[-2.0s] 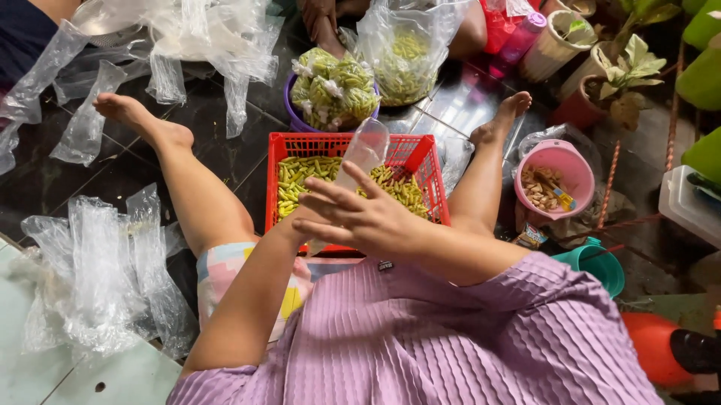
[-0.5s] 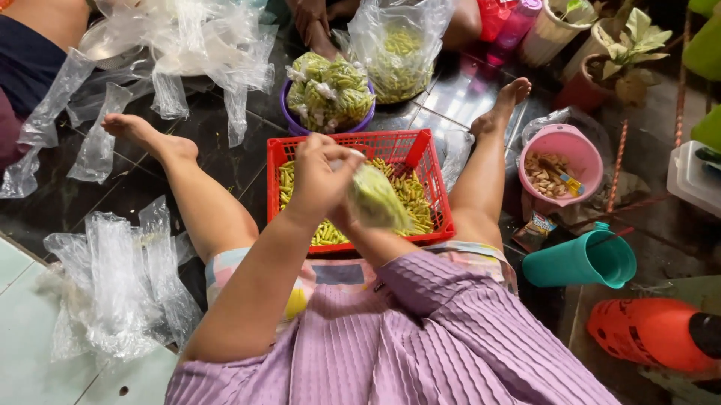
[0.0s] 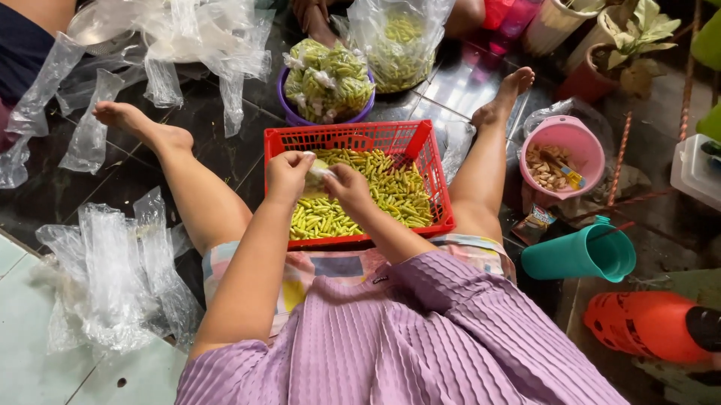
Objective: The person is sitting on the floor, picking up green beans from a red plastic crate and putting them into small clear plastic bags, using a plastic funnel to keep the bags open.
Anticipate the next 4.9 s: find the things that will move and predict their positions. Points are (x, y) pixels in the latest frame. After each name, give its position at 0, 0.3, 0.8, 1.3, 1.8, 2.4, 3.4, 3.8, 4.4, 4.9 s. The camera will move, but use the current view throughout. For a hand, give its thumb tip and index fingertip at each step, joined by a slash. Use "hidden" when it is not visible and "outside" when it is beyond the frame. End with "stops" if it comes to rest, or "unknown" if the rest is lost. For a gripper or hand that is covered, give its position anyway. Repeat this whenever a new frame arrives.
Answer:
small clear plastic bag of green beans: (317, 178) (327, 180) (319, 179) (342, 211) (340, 228) (345, 213) (346, 212) (333, 213) (339, 220) (334, 220)
left hand: (315, 157)/(313, 159) (323, 159)/(322, 159) (322, 165)/(322, 162) (337, 188)/(336, 183) (345, 215)/(342, 202) (337, 217)/(335, 209) (337, 195)/(337, 195) (331, 201)/(330, 203) (336, 208)/(336, 211) (356, 226)/(333, 206)
right hand: (322, 178)/(320, 173) (330, 178)/(326, 164) (318, 187)/(317, 176) (342, 193)/(341, 195) (345, 212)/(344, 209) (366, 182)/(346, 178) (348, 195)/(348, 191) (350, 211)/(344, 211) (334, 208)/(343, 211) (340, 215)/(343, 214)

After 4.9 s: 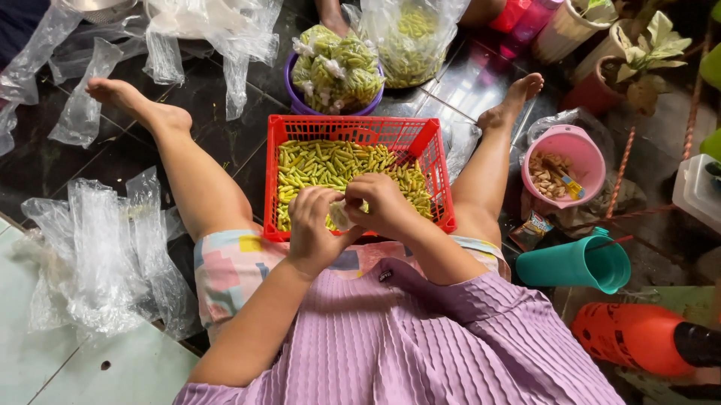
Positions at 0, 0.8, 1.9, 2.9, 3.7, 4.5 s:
small clear plastic bag of green beans: (341, 214) (345, 211) (307, 65) (316, 68) (318, 48) (320, 48)
left hand: (363, 221)/(341, 200) (347, 209)/(343, 201) (316, 185)/(310, 182) (314, 183)/(310, 184) (319, 183)/(315, 183) (300, 190)/(293, 182)
right hand: (347, 209)/(350, 208) (339, 202)/(346, 202) (308, 74)/(314, 74) (309, 69)/(300, 49) (321, 70)/(297, 41) (429, 202)/(426, 178)

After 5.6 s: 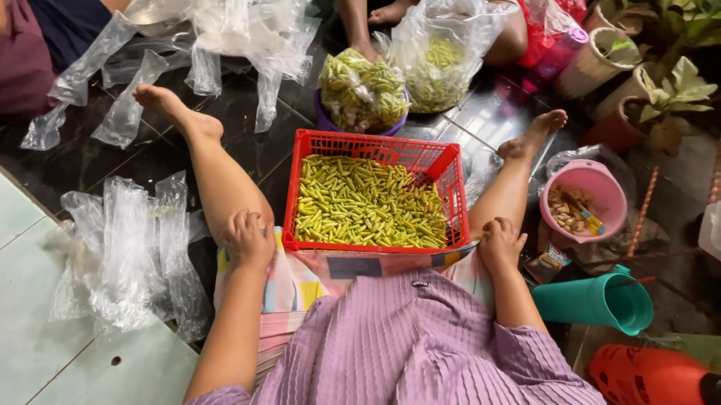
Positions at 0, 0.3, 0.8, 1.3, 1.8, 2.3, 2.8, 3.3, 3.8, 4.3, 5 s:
small clear plastic bag: hidden hidden hidden (169, 219) (167, 219) (311, 164) (353, 175) (376, 179) (384, 197) (371, 192) (369, 192)
left hand: (273, 225)/(260, 218) (287, 215)/(278, 208) (300, 220)/(289, 206) (174, 241)/(159, 242) (165, 258)/(161, 262) (300, 198)/(297, 198) (344, 207)/(350, 210) (365, 222)/(350, 204) (371, 232)/(368, 229) (364, 232)/(363, 230) (359, 228)/(360, 226)
right hand: (484, 236)/(486, 230) (435, 214)/(438, 203) (366, 225)/(372, 201) (379, 221)/(385, 208) (379, 219)/(383, 209) (380, 206)/(380, 193) (379, 228)/(387, 194) (382, 226)/(383, 222) (379, 230)/(388, 231) (376, 230)/(385, 224) (383, 231)/(381, 228)

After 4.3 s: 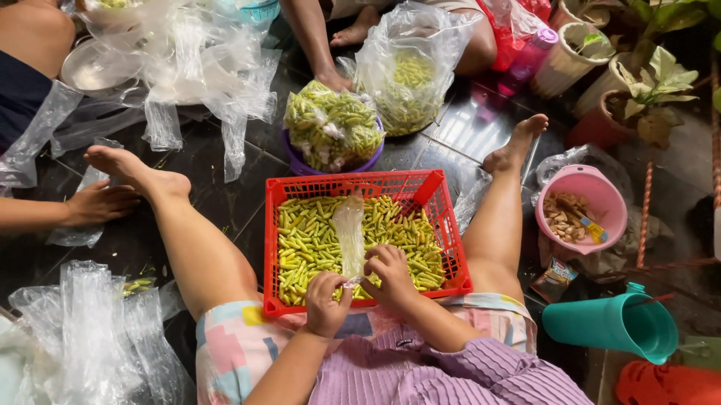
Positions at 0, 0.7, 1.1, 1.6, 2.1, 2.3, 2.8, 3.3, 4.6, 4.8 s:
small clear plastic bag: (349, 239) (348, 236) (338, 244) (356, 241) (370, 244) (343, 254) (347, 244) (339, 241) (320, 255) (311, 251)
left hand: (348, 284)/(347, 282) (343, 278)/(343, 276) (353, 283)/(354, 277) (346, 272)/(341, 275) (341, 273)/(337, 272) (344, 276)/(341, 276) (345, 275)/(340, 272) (349, 279)/(341, 271) (318, 273)/(322, 260) (305, 267)/(308, 250)
right hand: (361, 279)/(370, 273) (369, 275)/(366, 274) (371, 269)/(369, 259) (355, 279)/(360, 269) (355, 274)/(355, 269) (352, 286)/(355, 274) (358, 273)/(357, 266) (360, 271)/(358, 261) (364, 266)/(357, 255) (388, 223)/(391, 209)

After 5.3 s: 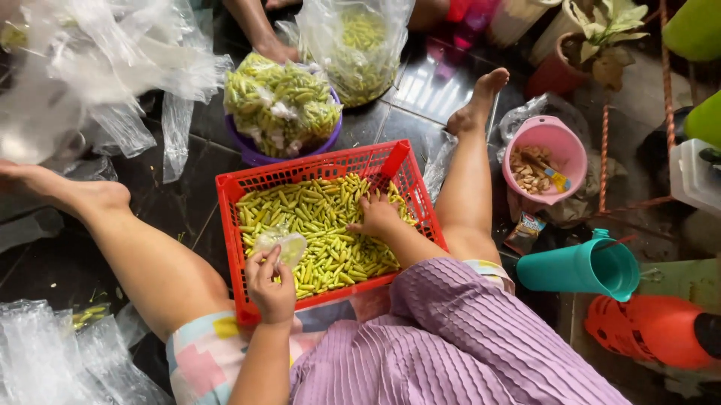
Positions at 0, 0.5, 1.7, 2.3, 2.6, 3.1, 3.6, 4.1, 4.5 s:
left hand: (278, 265)/(277, 247) (278, 262)/(278, 247) (284, 260)/(277, 246) stops
right hand: (345, 229)/(361, 199) (347, 237)/(362, 206) (352, 262)/(340, 224) (352, 261)/(342, 236) (359, 255)/(347, 239) (355, 251)/(345, 232) (353, 242)/(344, 222) (349, 248)/(340, 230) (345, 242)/(338, 228)

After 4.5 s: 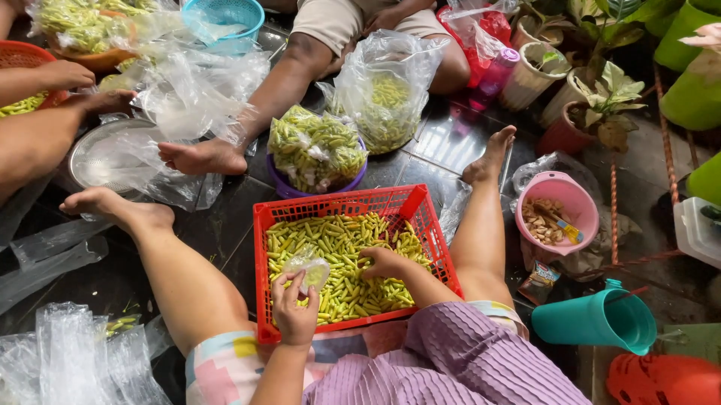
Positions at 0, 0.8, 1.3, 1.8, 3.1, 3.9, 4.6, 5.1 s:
small clear plastic bag: (306, 271) (312, 277) (333, 249) (357, 246) (352, 257) (304, 260) (313, 264) (314, 264)
handful of green beans: hidden (380, 249) (379, 229) (379, 222) hidden hidden hidden hidden
left hand: (309, 284)/(303, 272) (311, 286)/(305, 271) (330, 264)/(325, 243) (356, 260)/(348, 238) (342, 265)/(343, 247) (297, 275)/(293, 252) (306, 278)/(304, 254) (307, 278)/(305, 255)
right hand: (362, 276)/(356, 262) (367, 255)/(362, 247) (387, 213)/(379, 207) (389, 208)/(384, 201) (380, 221)/(372, 219) (339, 296)/(345, 262) (342, 301)/(356, 269) (350, 305)/(360, 268)

